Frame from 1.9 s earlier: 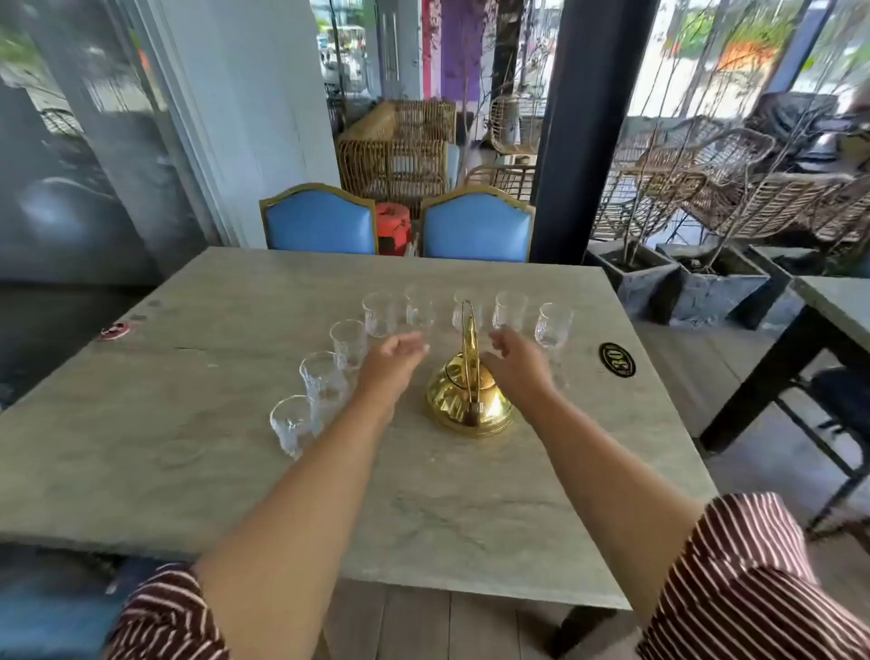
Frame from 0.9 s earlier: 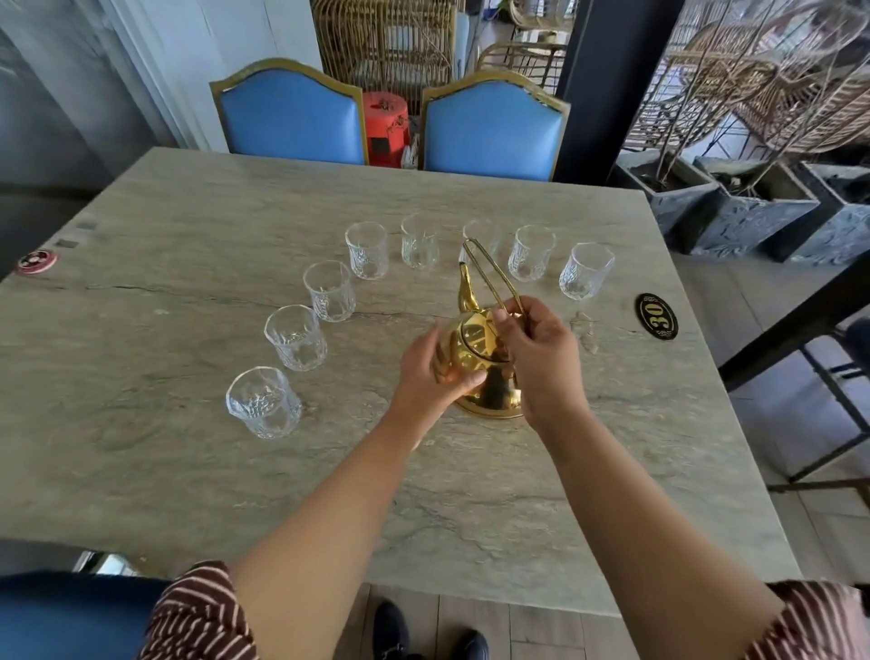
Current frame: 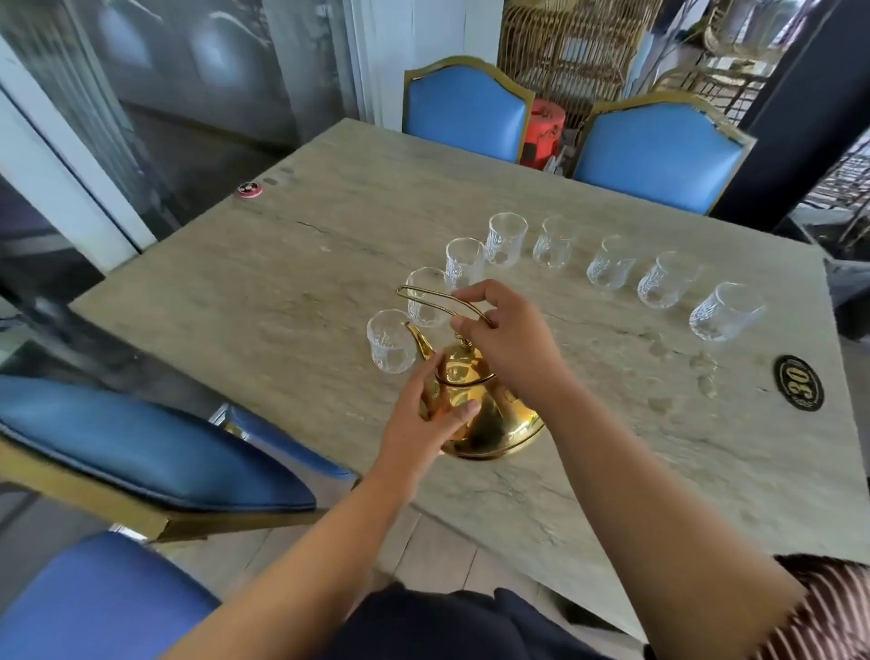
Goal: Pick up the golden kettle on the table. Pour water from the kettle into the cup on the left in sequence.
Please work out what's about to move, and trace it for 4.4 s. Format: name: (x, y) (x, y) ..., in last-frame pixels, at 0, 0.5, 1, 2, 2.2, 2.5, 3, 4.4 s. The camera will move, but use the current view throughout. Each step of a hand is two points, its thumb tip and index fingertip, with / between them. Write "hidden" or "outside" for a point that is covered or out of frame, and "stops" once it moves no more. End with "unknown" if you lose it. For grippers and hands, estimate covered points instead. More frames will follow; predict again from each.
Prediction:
golden kettle: (480, 400) (463, 403) (461, 407) (462, 408) (464, 408) (467, 409) (490, 407) (490, 342)
left hand: (484, 401)/(448, 348) (460, 396)/(429, 350) (460, 396)/(431, 351) (459, 397)/(431, 351) (461, 399)/(432, 351) (470, 407)/(439, 351) (492, 416)/(460, 357) (490, 329)/(465, 290)
right hand: (454, 316)/(456, 297) (426, 311)/(428, 293) (423, 310)/(426, 294) (424, 310)/(427, 292) (424, 309)/(428, 292) (444, 322)/(445, 303) (484, 330)/(485, 310) (465, 252)/(471, 241)

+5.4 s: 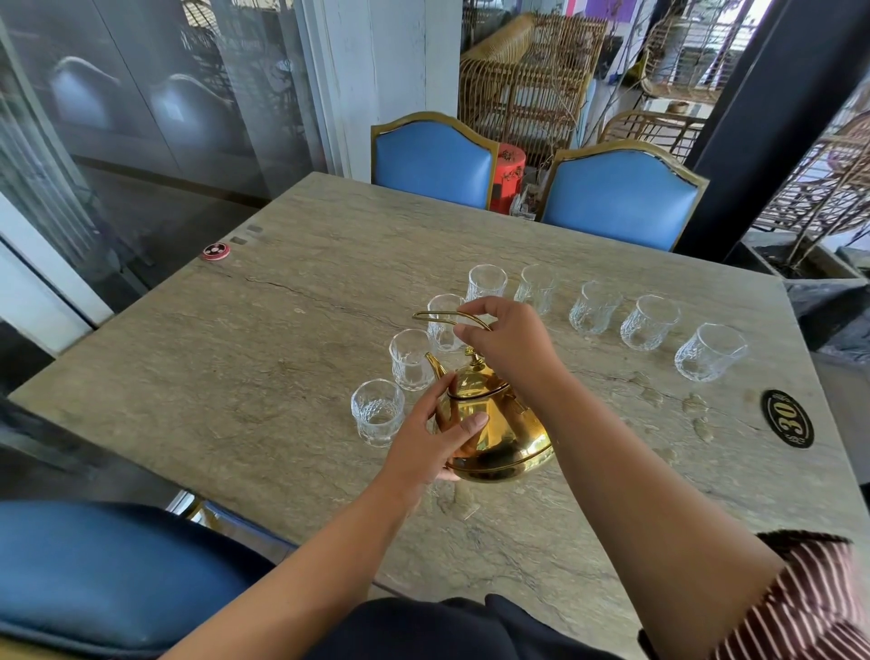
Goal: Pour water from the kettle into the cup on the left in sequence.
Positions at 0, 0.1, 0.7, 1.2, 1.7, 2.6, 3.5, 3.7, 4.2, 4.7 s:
golden kettle: (493, 420) (493, 420) (492, 419) (506, 399) (515, 372) (513, 366) (511, 363) (510, 363) (513, 366) (532, 355)
left hand: (488, 410)/(457, 367) (488, 409)/(456, 367) (494, 417)/(457, 365) (506, 397)/(479, 343) (509, 363)/(483, 322) (505, 354)/(480, 320) (502, 352)/(478, 320) (500, 353)/(477, 319) (506, 358)/(480, 321) (532, 356)/(504, 314)
right hand: (455, 323)/(459, 309) (456, 323)/(459, 309) (465, 332)/(471, 316) (499, 315)/(501, 297) (501, 286)/(498, 268) (492, 278)/(491, 262) (490, 274)/(489, 260) (489, 274)/(487, 260) (497, 281)/(496, 266) (534, 287)/(531, 269)

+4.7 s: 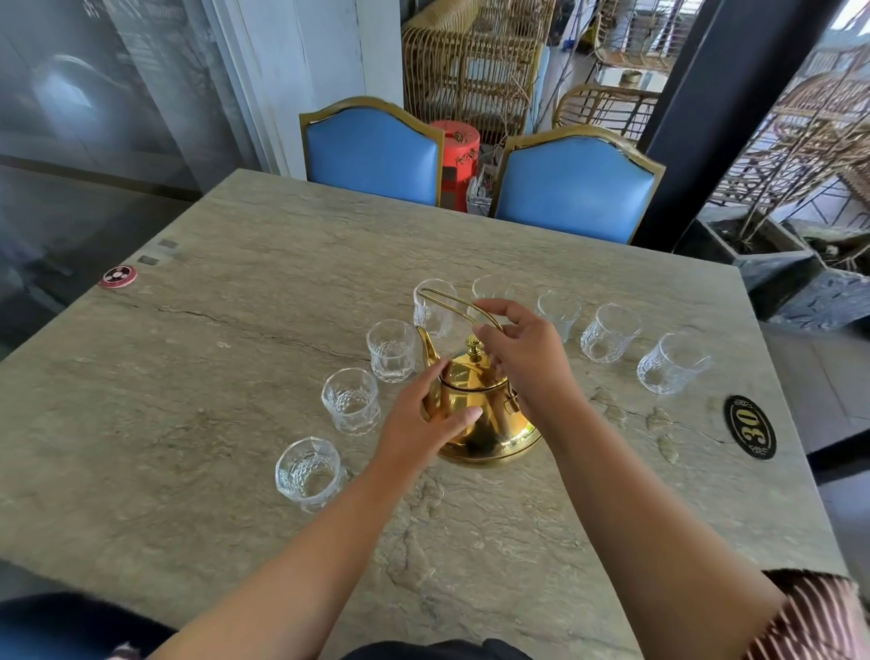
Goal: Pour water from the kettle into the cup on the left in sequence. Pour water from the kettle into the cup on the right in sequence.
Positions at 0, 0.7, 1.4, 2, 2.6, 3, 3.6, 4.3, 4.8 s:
golden kettle: (481, 404) (492, 363) (492, 363) (490, 361) (490, 360) (491, 363) (534, 359) (536, 354) (539, 354)
left hand: (481, 406)/(449, 352) (483, 354)/(464, 316) (488, 350)/(466, 315) (483, 348)/(462, 316) (482, 345)/(460, 314) (485, 357)/(462, 314) (528, 353)/(512, 309) (533, 340)/(515, 308) (536, 341)/(520, 309)
right hand: (478, 326)/(474, 304) (478, 267)/(478, 252) (478, 264)/(479, 251) (471, 263)/(474, 249) (469, 258)/(472, 244) (487, 275)/(486, 259) (543, 273)/(545, 257) (535, 253)/(540, 241) (537, 255)/(542, 243)

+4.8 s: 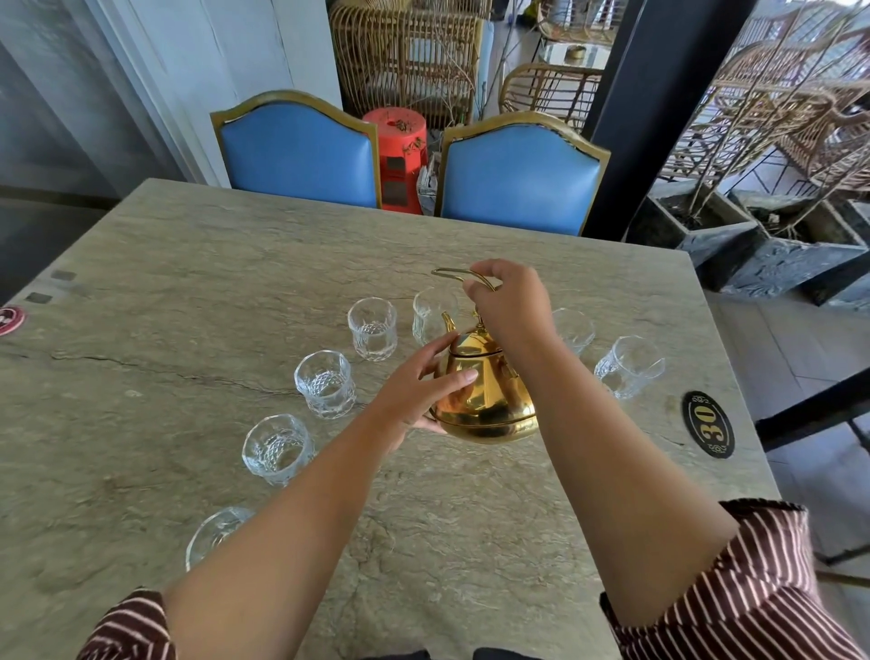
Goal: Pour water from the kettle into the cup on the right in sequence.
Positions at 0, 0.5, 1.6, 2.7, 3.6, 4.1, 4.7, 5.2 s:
golden kettle: (483, 384) (482, 383) (487, 388) (562, 402) (552, 404) (556, 404) (560, 411) (591, 428)
left hand: (477, 371)/(460, 331) (476, 370)/(460, 329) (481, 381)/(462, 334) (553, 386)/(538, 342) (544, 388)/(529, 346) (545, 385)/(531, 348) (555, 396)/(538, 351) (585, 419)/(570, 361)
right hand: (471, 274)/(477, 257) (466, 271)/(475, 255) (487, 287)/(491, 269) (570, 295)/(570, 270) (558, 290)/(561, 271) (561, 287)/(567, 269) (574, 303)/(577, 284) (624, 334)/(626, 308)

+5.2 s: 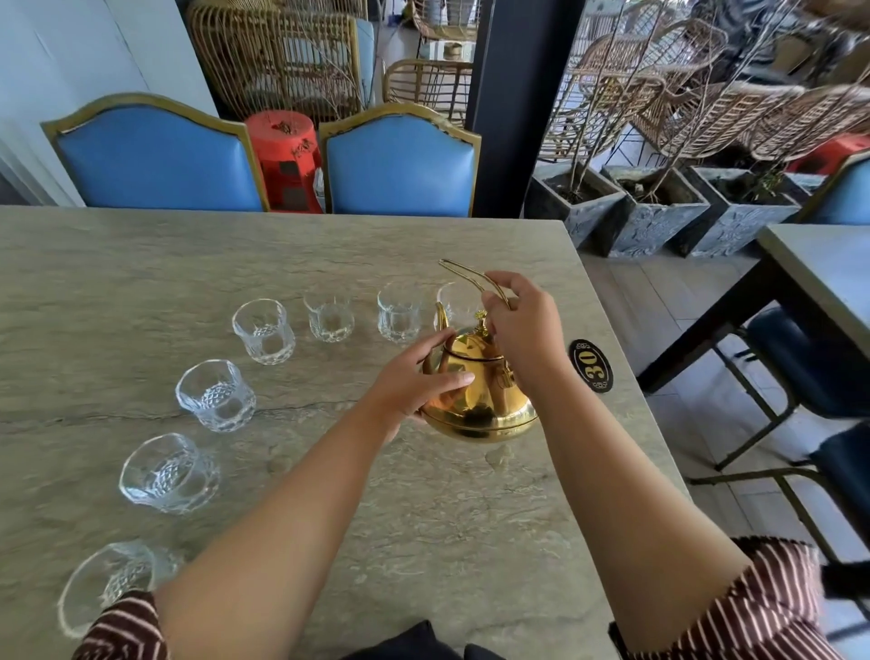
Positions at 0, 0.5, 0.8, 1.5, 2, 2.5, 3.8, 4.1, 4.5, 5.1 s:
golden kettle: (477, 384) (516, 378) (511, 373) (515, 373) (513, 371) (513, 370) (583, 399) (582, 402) (584, 400) (583, 395)
left hand: (469, 376)/(454, 327) (509, 365)/(492, 327) (501, 359)/(485, 327) (502, 357)/(485, 326) (500, 355)/(484, 325) (501, 355)/(487, 324) (577, 386)/(562, 346) (578, 386)/(562, 350) (577, 381)/(564, 352) (575, 375)/(563, 345)
right hand: (489, 292)/(489, 269) (513, 274)/(514, 256) (505, 266)/(506, 249) (503, 266)/(508, 251) (502, 263)/(507, 248) (500, 262)/(505, 247) (601, 298)/(597, 277) (590, 291)/(588, 275) (588, 283)/(587, 269) (584, 278)/(584, 264)

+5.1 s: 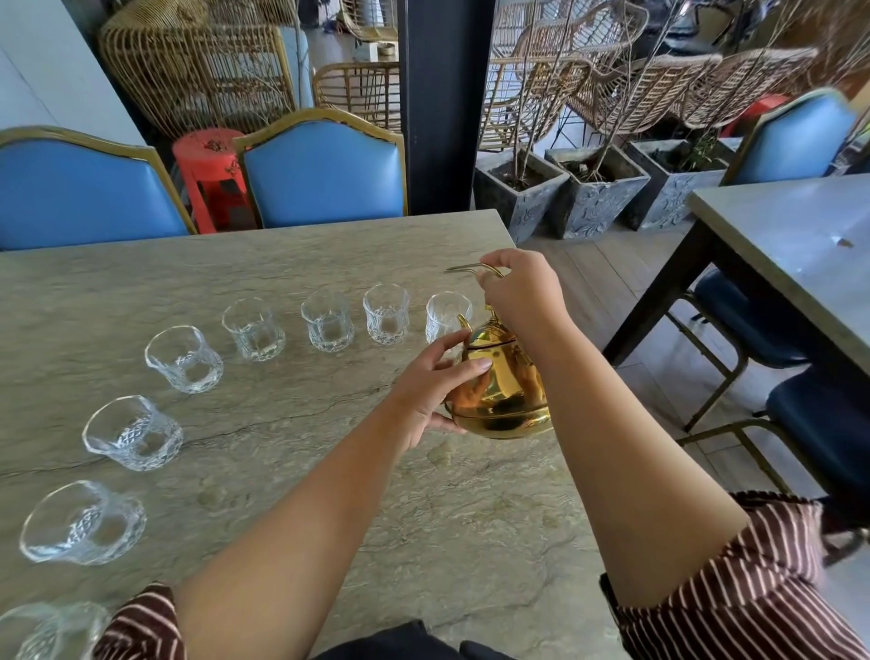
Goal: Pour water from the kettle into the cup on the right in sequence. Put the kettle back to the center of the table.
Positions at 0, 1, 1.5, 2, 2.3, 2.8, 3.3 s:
golden kettle: (499, 381) (494, 379) (494, 377) (495, 396) (470, 427) (385, 502) (363, 552)
left hand: (488, 362)/(477, 334) (485, 359)/(474, 335) (483, 357)/(473, 334) (481, 385)/(472, 342) (459, 431)/(452, 364) (371, 507)/(356, 434) (333, 559)/(332, 489)
right hand: (483, 265)/(486, 251) (477, 263)/(480, 251) (475, 262)/(476, 249) (491, 298)/(493, 289) (468, 354)/(474, 362) (376, 450)/(391, 469) (339, 514)/(350, 525)

